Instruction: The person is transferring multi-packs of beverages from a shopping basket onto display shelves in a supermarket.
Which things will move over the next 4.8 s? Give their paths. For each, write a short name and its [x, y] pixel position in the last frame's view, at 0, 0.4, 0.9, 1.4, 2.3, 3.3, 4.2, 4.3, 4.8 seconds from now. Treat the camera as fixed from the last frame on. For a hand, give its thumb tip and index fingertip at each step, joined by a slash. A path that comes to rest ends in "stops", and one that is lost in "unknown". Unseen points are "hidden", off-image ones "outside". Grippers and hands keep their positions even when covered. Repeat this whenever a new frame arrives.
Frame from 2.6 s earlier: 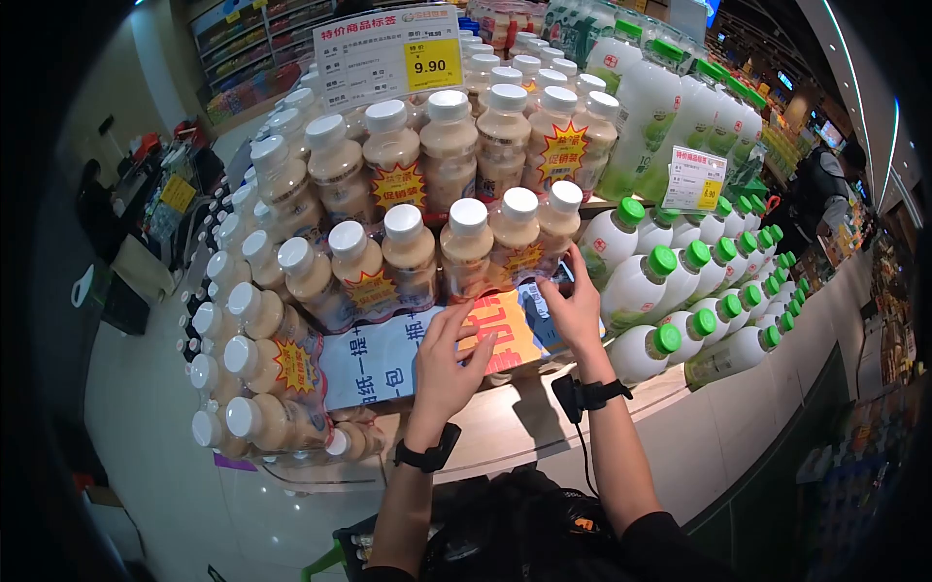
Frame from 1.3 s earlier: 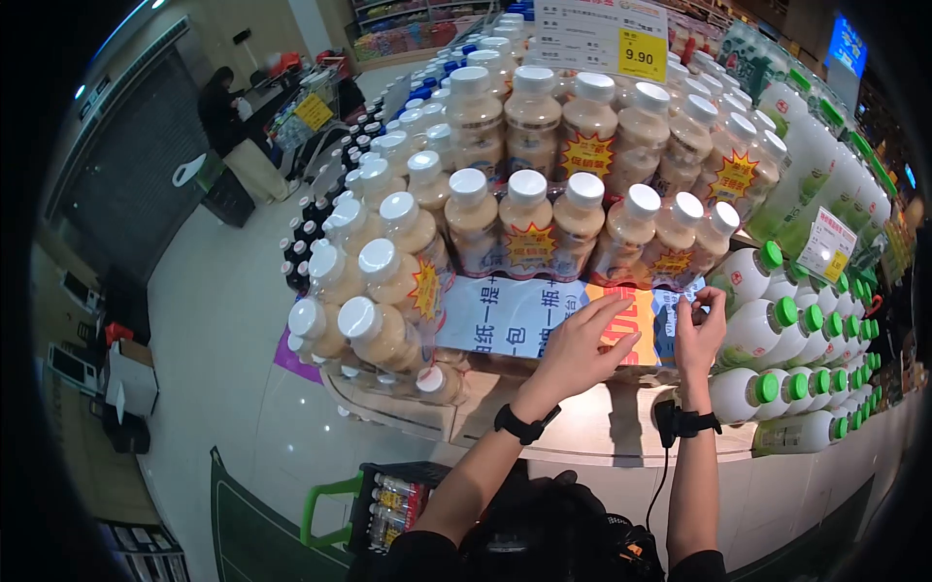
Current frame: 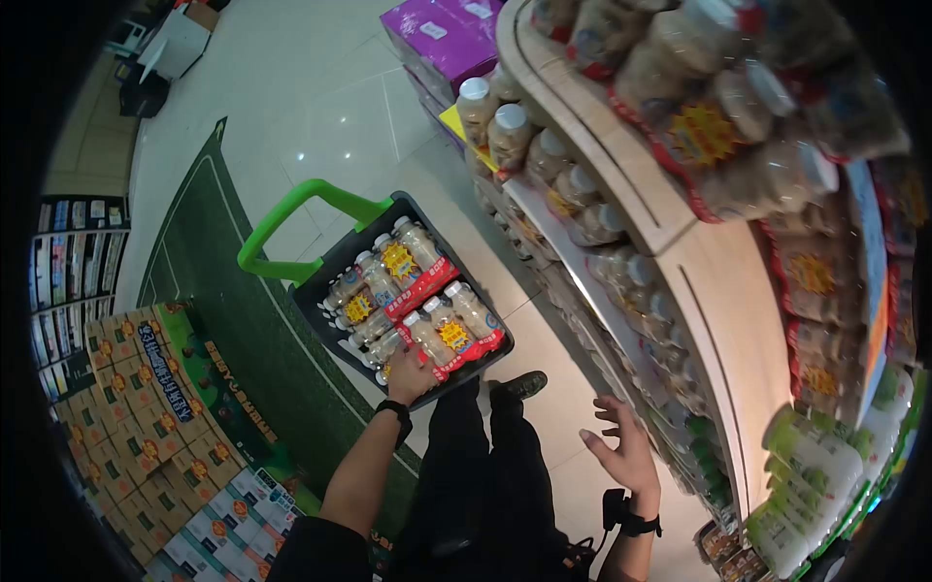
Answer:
three-pack of beige drink bottles: [453, 330] [464, 322] [479, 318] [566, 402] hidden hidden hidden hidden hidden
left hand: [439, 351]/[420, 334] [431, 310]/[420, 310] [462, 304]/[455, 299] [529, 428]/[520, 394] unknown
right hand: [580, 432]/[600, 395] [484, 352]/[492, 331] [522, 361]/[530, 345] [568, 436]/[584, 390] unknown

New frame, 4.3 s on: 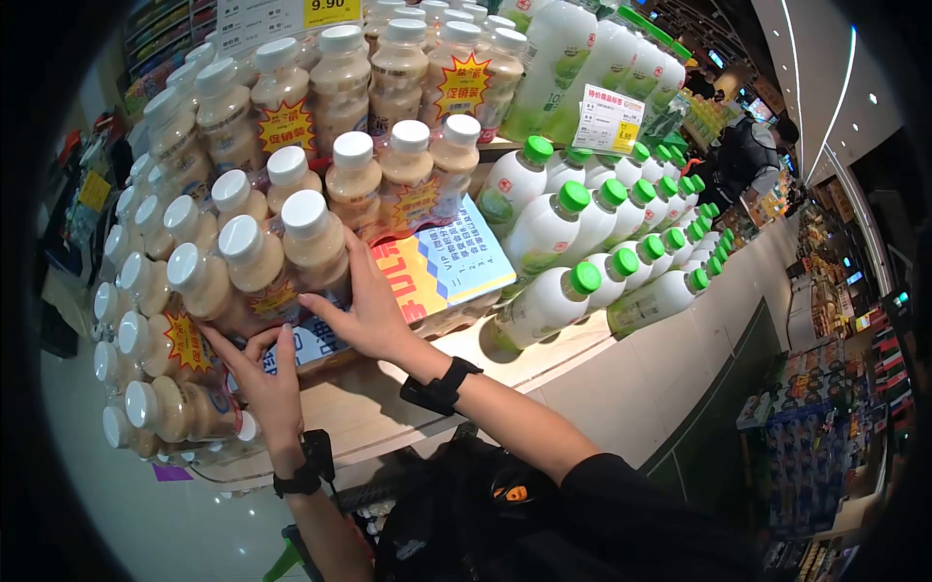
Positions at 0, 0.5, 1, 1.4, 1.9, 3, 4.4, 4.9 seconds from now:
three-pack of beige drink bottles: [264, 276] [271, 282] [244, 279] stops
three-pack of beige drink bottles: [339, 555] [339, 555] [339, 555] [339, 555] [339, 555] [338, 554] [585, 497] [497, 345]
left hand: [283, 329]/[205, 313] [289, 336]/[218, 322] [400, 557]/[377, 551] outside [415, 580]/outside [345, 568]/[348, 563] [589, 559]/[511, 534] [509, 417]/[409, 349]
right hand: [306, 295]/[343, 215] [323, 320]/[358, 242] [524, 472]/[510, 449] [522, 507]/[519, 493] [497, 524]/[495, 516] [488, 533]/[484, 523] [653, 506]/[637, 434] [551, 380]/[574, 298]

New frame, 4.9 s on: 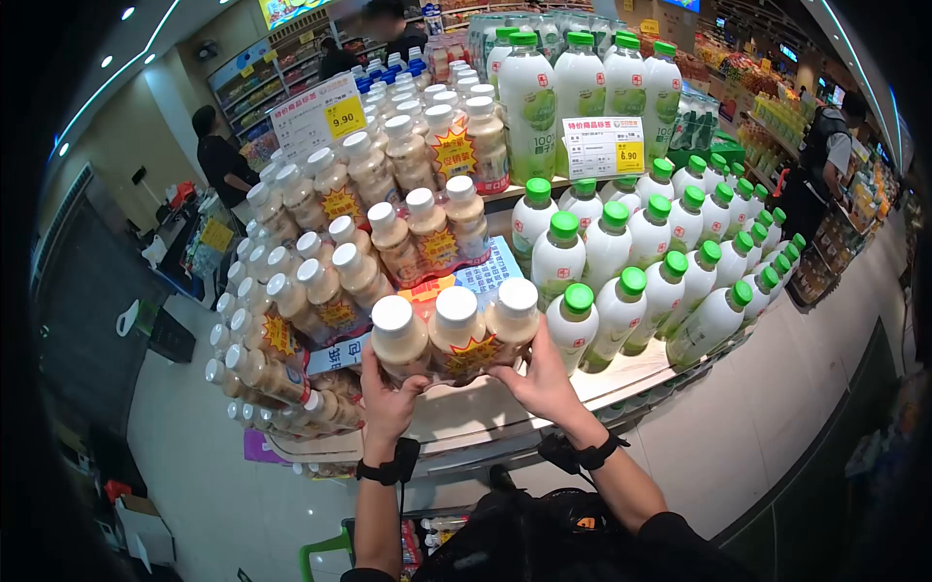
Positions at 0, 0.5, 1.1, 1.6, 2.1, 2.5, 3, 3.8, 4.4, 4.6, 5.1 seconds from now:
three-pack of beige drink bottles: [457, 339] [462, 276] [448, 246] [444, 251] [446, 255] [444, 259] [444, 260] [450, 281] stops
left hand: [431, 375]/[385, 327] [434, 300]/[395, 278] [430, 273]/[389, 257] [441, 310]/[426, 305] [449, 312]/[434, 296] [448, 314]/[434, 301] [445, 324]/[433, 312] outside outside outside/[439, 576] [436, 569]/[435, 567]
right hand: [493, 368]/[515, 307] [500, 257]/[522, 232] [479, 222]/[506, 204] [469, 226]/[499, 209] [478, 215]/[485, 211] [470, 227]/[481, 220] [461, 247]/[489, 228] [517, 540]/[513, 526] [491, 552]/[493, 536] [519, 552]/[523, 537] [556, 551]/[561, 538]

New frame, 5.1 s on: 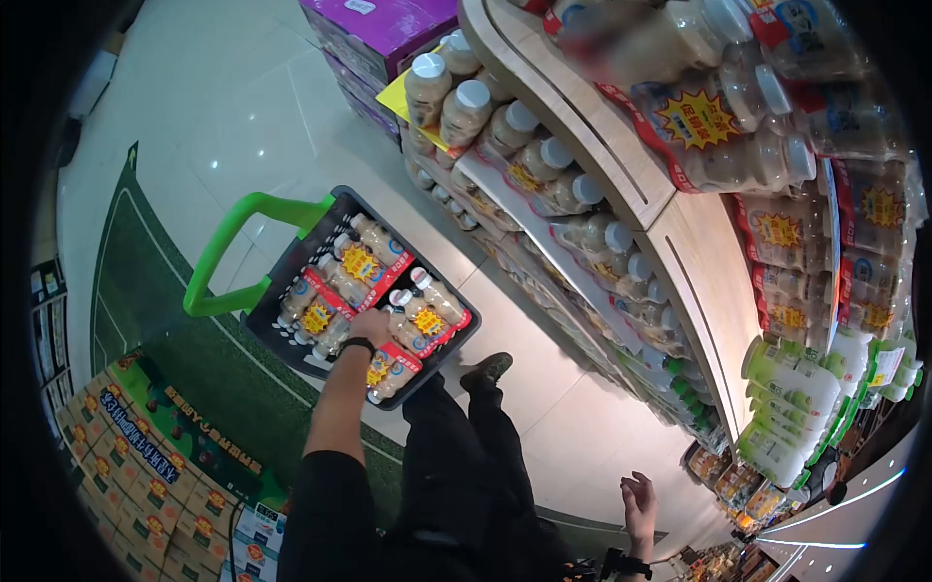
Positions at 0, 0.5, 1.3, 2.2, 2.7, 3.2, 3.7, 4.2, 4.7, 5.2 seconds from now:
three-pack of beige drink bottles: [384, 370] [385, 373] [473, 440] [803, 486] [824, 351] [804, 247] [805, 231] [785, 207] stops
left hand: [390, 335]/[386, 327] [382, 361]/[381, 333] [496, 487]/[462, 471] [760, 543]/[780, 487] [799, 421]/[804, 366] [805, 325]/[795, 289] [804, 252]/[779, 205] [790, 237]/[777, 207] [796, 225]/[785, 188] [794, 234]/[786, 210]
right hand: [625, 484]/[633, 471] [574, 451]/[578, 438] [647, 457]/[650, 440] [794, 575]/[833, 528] [858, 471]/[889, 414] [850, 351]/[872, 299] [850, 316]/[866, 269] [832, 279]/[831, 252] [816, 264]/[828, 257] [805, 267]/[829, 261]

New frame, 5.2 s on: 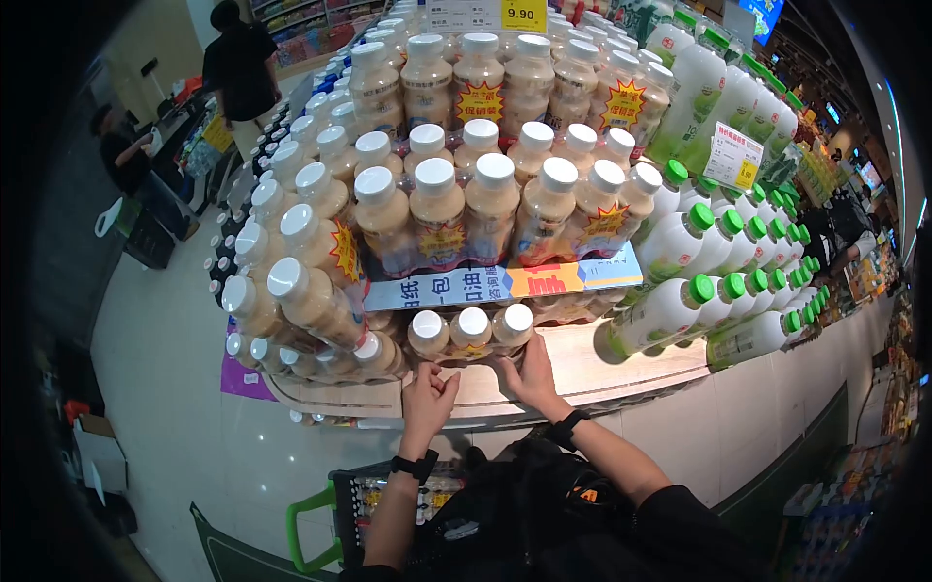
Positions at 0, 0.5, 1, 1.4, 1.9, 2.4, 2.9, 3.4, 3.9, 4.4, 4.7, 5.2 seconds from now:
three-pack of beige drink bottles: [387, 545] [387, 545] [387, 545] [387, 545] [387, 545] [387, 545] [388, 537] [376, 530] [390, 567] [511, 512] [622, 425] [601, 368]
left hand: [457, 372]/[441, 369] [454, 379]/[437, 375] [471, 474]/[468, 471] outside [428, 556]/[428, 557] [386, 538]/[401, 531] [386, 539]/[397, 530] [376, 536]/[382, 531] outside/[387, 575] [511, 540]/[474, 508] [617, 455]/[592, 415] [605, 391]/[582, 360]
right hand: [503, 357]/[526, 318] [500, 364]/[519, 329] [513, 388]/[534, 363] [531, 422]/[546, 425] [514, 414]/[525, 426] [527, 406]/[529, 414] [544, 400]/[543, 408] [532, 401]/[533, 408] [520, 398]/[525, 403] [571, 446]/[555, 422] [659, 437]/[645, 380] [635, 381]/[649, 337]

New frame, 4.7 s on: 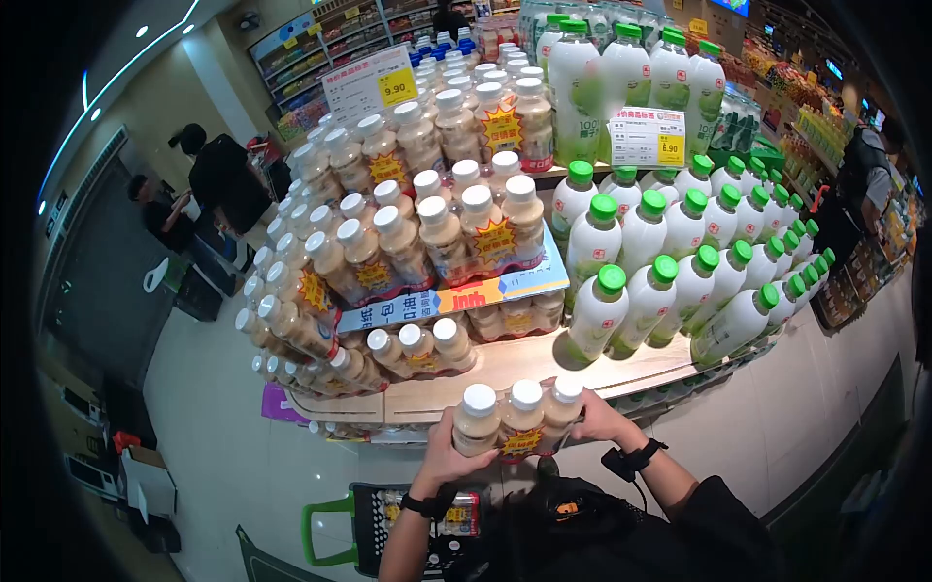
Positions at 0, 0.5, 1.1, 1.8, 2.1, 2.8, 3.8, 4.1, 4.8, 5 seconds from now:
three-pack of beige drink bottles: [520, 423] [514, 378] [508, 376] [519, 369] [520, 363] [525, 356] stops
left hand: [496, 447]/[470, 410] [509, 394]/[488, 368] [491, 382]/[473, 370] [493, 375]/[477, 376] [491, 375]/[478, 373] [485, 370]/[474, 373] [473, 405]/[462, 416] [427, 468]/[429, 480] [437, 565]/[445, 571] [432, 568]/[438, 574]
right hand: [551, 436]/[544, 382] [547, 385]/[562, 343] [553, 369]/[571, 347] [548, 367]/[557, 364] [545, 363]/[554, 359] [538, 377]/[547, 375] [538, 379]/[551, 378] [537, 374]/[550, 367] [470, 409]/[473, 402] [444, 409]/[448, 400]

